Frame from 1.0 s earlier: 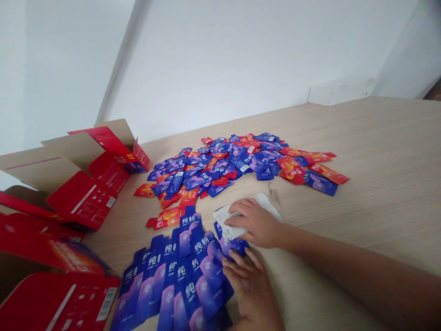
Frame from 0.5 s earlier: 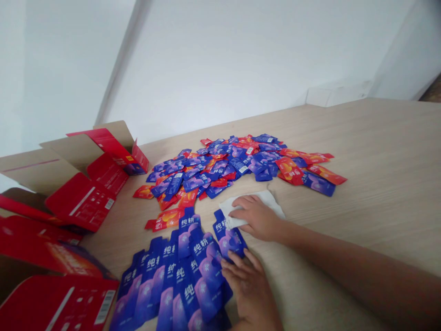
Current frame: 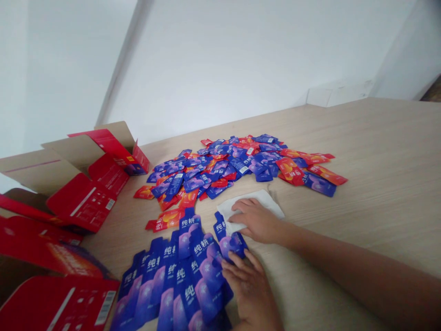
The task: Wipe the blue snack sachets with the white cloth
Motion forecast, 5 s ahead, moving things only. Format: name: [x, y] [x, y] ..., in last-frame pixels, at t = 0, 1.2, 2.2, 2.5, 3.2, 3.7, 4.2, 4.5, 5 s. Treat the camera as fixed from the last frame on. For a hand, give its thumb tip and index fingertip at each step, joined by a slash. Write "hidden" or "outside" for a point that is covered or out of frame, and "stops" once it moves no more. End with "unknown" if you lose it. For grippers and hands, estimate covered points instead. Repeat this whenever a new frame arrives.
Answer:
white cloth: [249, 210] [248, 211] [239, 225] [247, 211] [239, 226] [242, 218] [243, 217] [241, 224] [243, 217]
right hand: [239, 234]/[229, 223] [238, 236]/[230, 225] [236, 253]/[225, 242] [237, 238]/[228, 226] [237, 251]/[226, 243] [236, 246]/[225, 237] [236, 243]/[226, 234] [238, 254]/[228, 245] [236, 246]/[227, 236]

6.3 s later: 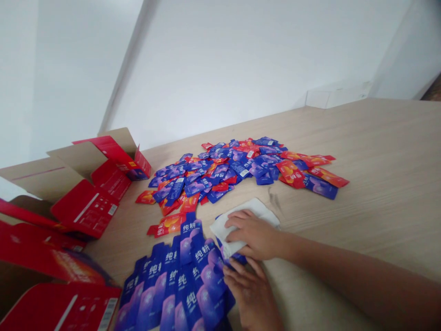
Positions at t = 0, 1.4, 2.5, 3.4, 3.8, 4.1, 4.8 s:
white cloth: [243, 224] [247, 221] [243, 222] [244, 221] [242, 228] [247, 216] [245, 220]
right hand: [238, 254]/[228, 245] [239, 252]/[229, 242] [238, 251]/[227, 241] [237, 250]/[227, 238] [237, 257]/[226, 248] [238, 245]/[228, 232] [240, 249]/[228, 239]

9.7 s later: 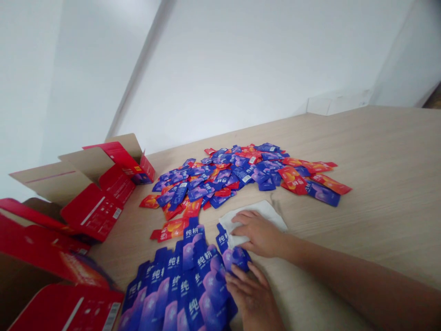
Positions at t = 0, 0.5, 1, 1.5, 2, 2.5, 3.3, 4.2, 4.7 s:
white cloth: [252, 222] [248, 225] [248, 226] [246, 224] [248, 221] [248, 222] [247, 223] [245, 231] [244, 234]
right hand: [240, 249]/[232, 237] [239, 254]/[230, 242] [239, 255]/[229, 244] [240, 252]/[229, 245] [242, 248]/[231, 239] [241, 250]/[231, 240] [241, 251]/[229, 241] [242, 259]/[230, 250] [240, 263]/[229, 255]

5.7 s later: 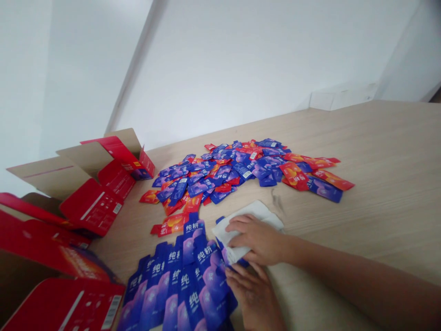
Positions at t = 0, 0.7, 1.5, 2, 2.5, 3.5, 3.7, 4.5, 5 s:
white cloth: [247, 229] [246, 225] [252, 220] [252, 219] [253, 217] [248, 221] [252, 222] [245, 228] [243, 232]
right hand: [242, 256]/[230, 248] [240, 253]/[228, 243] [242, 248]/[234, 239] [241, 248]/[233, 237] [242, 243]/[235, 234] [239, 249]/[231, 239] [242, 251]/[235, 241] [239, 258]/[230, 250] [238, 261]/[229, 255]

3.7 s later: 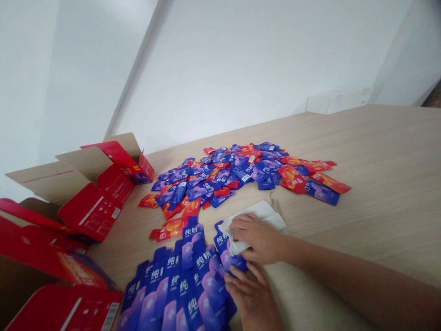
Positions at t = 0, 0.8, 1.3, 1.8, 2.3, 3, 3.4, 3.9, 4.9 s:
white cloth: [251, 225] [244, 232] [242, 236] [242, 237] [245, 233] [245, 231] [245, 235] [245, 235] [252, 221]
right hand: [242, 255]/[234, 245] [238, 262]/[229, 254] [237, 266]/[228, 259] [237, 267]/[229, 258] [238, 264]/[231, 255] [236, 262]/[229, 251] [238, 264]/[229, 256] [240, 261]/[230, 255] [242, 246]/[233, 239]

